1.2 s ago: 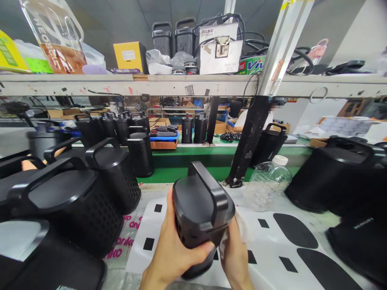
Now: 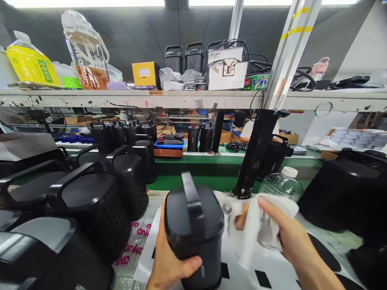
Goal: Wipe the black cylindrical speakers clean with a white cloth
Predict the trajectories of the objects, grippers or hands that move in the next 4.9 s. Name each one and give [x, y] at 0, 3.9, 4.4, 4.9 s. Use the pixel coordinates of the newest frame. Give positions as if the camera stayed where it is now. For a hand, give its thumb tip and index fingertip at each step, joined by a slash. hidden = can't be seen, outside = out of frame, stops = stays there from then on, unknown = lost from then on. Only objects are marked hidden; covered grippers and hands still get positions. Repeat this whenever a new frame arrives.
black cylindrical speaker with handle: [371, 266] [371, 266] [283, 278] [210, 238]

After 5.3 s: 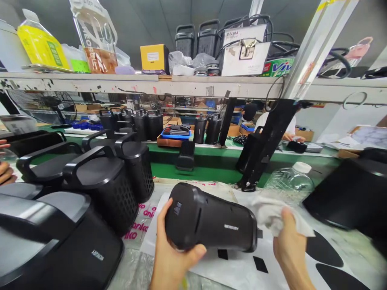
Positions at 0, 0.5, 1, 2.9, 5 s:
black cylindrical speaker with handle: [210, 220] [205, 228] [201, 236] [213, 236] [221, 237]
white cloth: [277, 214] [170, 212] [256, 234] [205, 225] hidden
right hand: [274, 209]/[268, 212] [171, 235]/[169, 207] [248, 214]/[245, 219] [199, 245]/[192, 216] unknown

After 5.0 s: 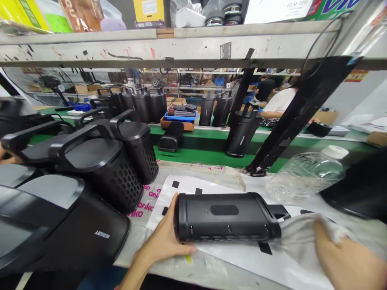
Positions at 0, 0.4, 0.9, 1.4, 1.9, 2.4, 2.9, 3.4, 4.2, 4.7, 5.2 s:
black cylindrical speaker with handle: [225, 217] [224, 218] [217, 219] [225, 222] [223, 208] [221, 207] [219, 206] [221, 210] [221, 209] [221, 208] [225, 209]
white cloth: hidden [182, 210] [225, 210] [209, 207] [192, 203] [182, 216] [275, 213] [278, 228] [279, 229] [282, 230] [186, 206]
left hand: [191, 251]/[174, 194] [185, 236]/[183, 205] [187, 240]/[173, 197] [192, 252]/[173, 194] [187, 219]/[175, 188] unknown

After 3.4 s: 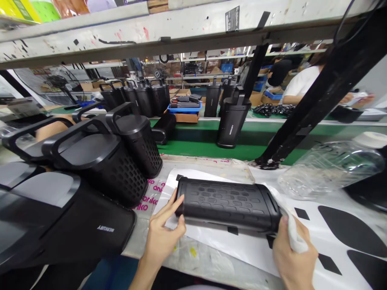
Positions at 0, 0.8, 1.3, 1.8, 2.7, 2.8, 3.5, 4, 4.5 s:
black cylindrical speaker with handle: [227, 205] [227, 204] [227, 203] [231, 204] [241, 207] [245, 211] [218, 200] [204, 189] [208, 190]
white cloth: [291, 226] [293, 226] [297, 227] [190, 201] [355, 221] [375, 226] [233, 197] [257, 235] [237, 167]
left hand: [179, 214]/[183, 196] [179, 213]/[179, 195] [181, 216]/[176, 192] unknown
right hand: [280, 216]/[275, 213] [279, 218]/[275, 214] [281, 217]/[278, 213] [191, 224]/[184, 190] [373, 204]/[354, 201] [383, 200]/[362, 202] [236, 218]/[223, 173] [274, 212]/[256, 214] [242, 170]/[220, 135]

